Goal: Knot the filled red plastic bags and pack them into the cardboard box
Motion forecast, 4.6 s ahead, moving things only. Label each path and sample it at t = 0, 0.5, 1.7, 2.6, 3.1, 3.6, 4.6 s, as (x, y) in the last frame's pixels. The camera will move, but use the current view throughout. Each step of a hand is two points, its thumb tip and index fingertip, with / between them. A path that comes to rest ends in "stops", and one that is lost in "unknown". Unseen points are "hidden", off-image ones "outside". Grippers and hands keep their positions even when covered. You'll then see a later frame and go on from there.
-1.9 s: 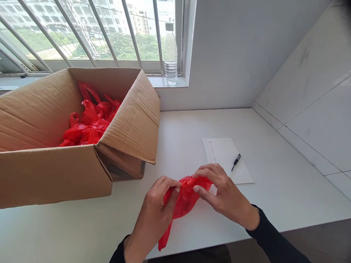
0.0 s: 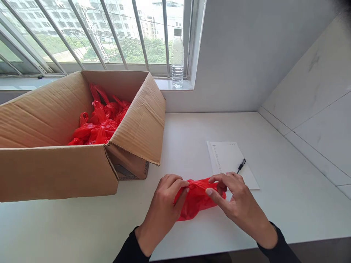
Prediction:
filled red plastic bag: (196, 198) (196, 195) (195, 195) (191, 201) (191, 203) (189, 206) (186, 214)
left hand: (185, 187)/(190, 188) (180, 191)/(180, 183) (169, 187)/(171, 186) (165, 203)/(170, 186) (175, 219)/(176, 203) (175, 208)/(164, 206) (179, 200)/(170, 185)
right hand: (209, 189)/(210, 187) (216, 184)/(214, 179) (233, 175)/(233, 171) (204, 207)/(206, 217) (202, 205)/(196, 180) (207, 209)/(188, 193) (195, 208)/(192, 213)

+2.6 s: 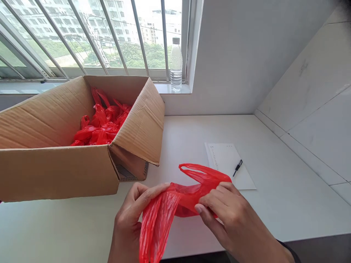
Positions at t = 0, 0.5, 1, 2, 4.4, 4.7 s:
filled red plastic bag: (189, 199) (189, 202) (187, 204) (184, 211) (181, 210) (182, 211)
left hand: (164, 200)/(169, 184) (173, 215)/(175, 200) (174, 205)/(163, 203) (177, 197)/(169, 184) (163, 195)/(168, 188) (163, 196)/(168, 189)
right hand: (201, 204)/(203, 214) (200, 204)/(194, 180) (205, 208)/(187, 193) (193, 206)/(190, 212) (190, 205)/(185, 213) (192, 206)/(185, 212)

